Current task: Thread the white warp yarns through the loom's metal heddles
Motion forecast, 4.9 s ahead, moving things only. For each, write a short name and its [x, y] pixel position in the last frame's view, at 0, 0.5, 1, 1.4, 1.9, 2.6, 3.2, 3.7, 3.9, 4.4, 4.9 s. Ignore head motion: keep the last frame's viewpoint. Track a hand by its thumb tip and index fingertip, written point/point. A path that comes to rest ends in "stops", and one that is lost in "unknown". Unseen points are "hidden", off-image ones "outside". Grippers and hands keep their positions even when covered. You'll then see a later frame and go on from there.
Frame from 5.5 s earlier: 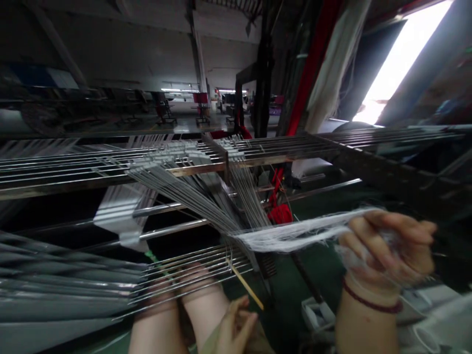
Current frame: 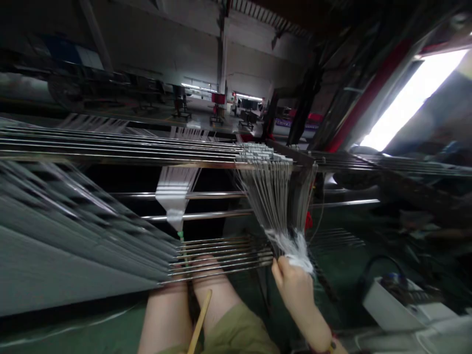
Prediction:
bundle of white warp yarn: [296, 253] [287, 256] [272, 260] [262, 247] [266, 248] [262, 253] [268, 241] [281, 238] stops
wooden threading hook: hidden hidden [179, 275] [184, 265] [182, 261] [214, 258] [228, 256] [240, 255] stops
small bunch of metal heddles: hidden hidden hidden hidden hidden [145, 207] [202, 205] stops

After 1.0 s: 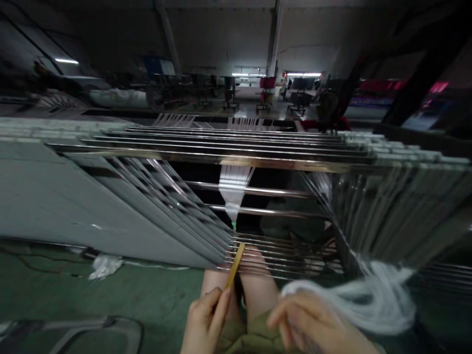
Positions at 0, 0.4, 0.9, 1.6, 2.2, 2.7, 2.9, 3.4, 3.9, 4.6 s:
bundle of white warp yarn: [361, 300] [334, 269] [338, 271] [330, 273] [346, 265] [374, 270] [376, 272] [372, 269] [374, 269] [378, 267]
wooden threading hook: [235, 267] [238, 257] [236, 252] [270, 259] [286, 263] [303, 266] stops
small bunch of metal heddles: hidden hidden hidden [208, 197] [259, 202] stops
left hand: [230, 294]/[226, 320] [231, 282]/[232, 297] [232, 273]/[235, 282] [254, 246]/[255, 248] [268, 231]/[289, 223] [252, 227]/[254, 216] [246, 227]/[245, 212] [251, 226]/[249, 212] [259, 217]/[260, 217] [259, 213]/[257, 203]
right hand: [279, 293]/[265, 312] [275, 233]/[264, 236] [280, 239]/[270, 241] [266, 258]/[260, 261] [293, 211]/[284, 206] [294, 208]/[288, 209] [294, 208]/[288, 209] [292, 209]/[286, 210] [290, 210]/[282, 210] [293, 213]/[286, 211]

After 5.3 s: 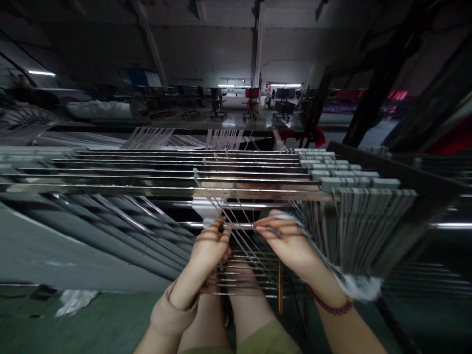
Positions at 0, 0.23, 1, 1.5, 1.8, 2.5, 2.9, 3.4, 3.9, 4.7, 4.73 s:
bundle of white warp yarn: [343, 280] [340, 279] [343, 284] [341, 284] [340, 283] [340, 281] [339, 281] [345, 282] [333, 274] [326, 282] [325, 281]
small bunch of metal heddles: [235, 216] [234, 216] [236, 215] [240, 220] [240, 221] [234, 220] [226, 219] [227, 221] [231, 225] [224, 219] [223, 219]
left hand: [233, 227]/[233, 221] [232, 228]/[236, 228] [235, 229]/[238, 227] [226, 262]/[227, 242] [243, 284]/[236, 255] [235, 269]/[242, 257] [227, 237]/[234, 228] [236, 237]/[235, 232] [242, 259]/[250, 256] [215, 274]/[215, 260] [218, 276]/[219, 260]
right hand: [260, 228]/[255, 228] [258, 227]/[252, 227] [260, 232]/[253, 230] [282, 276]/[273, 284] unknown

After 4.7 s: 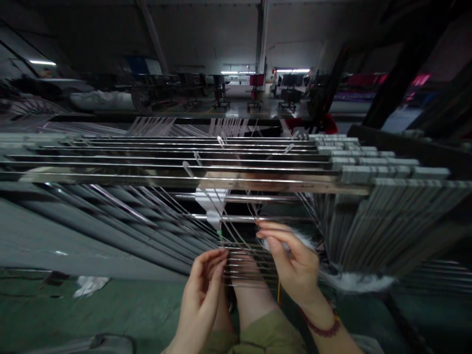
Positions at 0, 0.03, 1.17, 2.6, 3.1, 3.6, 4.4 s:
bundle of white warp yarn: [339, 280] [338, 280] [326, 280] [332, 278] [336, 280] [339, 282] [344, 279]
small bunch of metal heddles: [229, 211] [228, 211] [229, 209] [220, 203] [218, 205] [221, 205] [233, 204]
left hand: [220, 266]/[220, 252] [222, 268]/[223, 252] [242, 251]/[237, 237] [233, 219]/[232, 210] [228, 236]/[234, 235] [235, 224]/[236, 213] [235, 222]/[237, 213]
right hand: [270, 240]/[260, 235] [273, 240]/[263, 234] [260, 253]/[246, 241] [264, 224]/[259, 223] unknown

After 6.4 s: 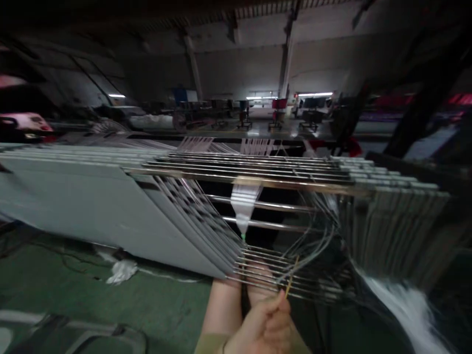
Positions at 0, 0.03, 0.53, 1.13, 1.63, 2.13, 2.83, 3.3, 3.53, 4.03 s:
bundle of white warp yarn: hidden hidden hidden [401, 303] [366, 281] [373, 283] [363, 282] [371, 277] [369, 281] [361, 280]
wooden threading hook: [291, 279] [295, 287] [224, 282] [303, 297] stops
left hand: [287, 299]/[292, 325] [285, 305]/[286, 335] [218, 308]/[213, 329] [285, 292]/[288, 302] [268, 232]/[268, 222] [263, 228]/[269, 229] [272, 263]/[278, 269] [254, 235]/[253, 220] [266, 227]/[268, 223] [265, 236]/[271, 239]

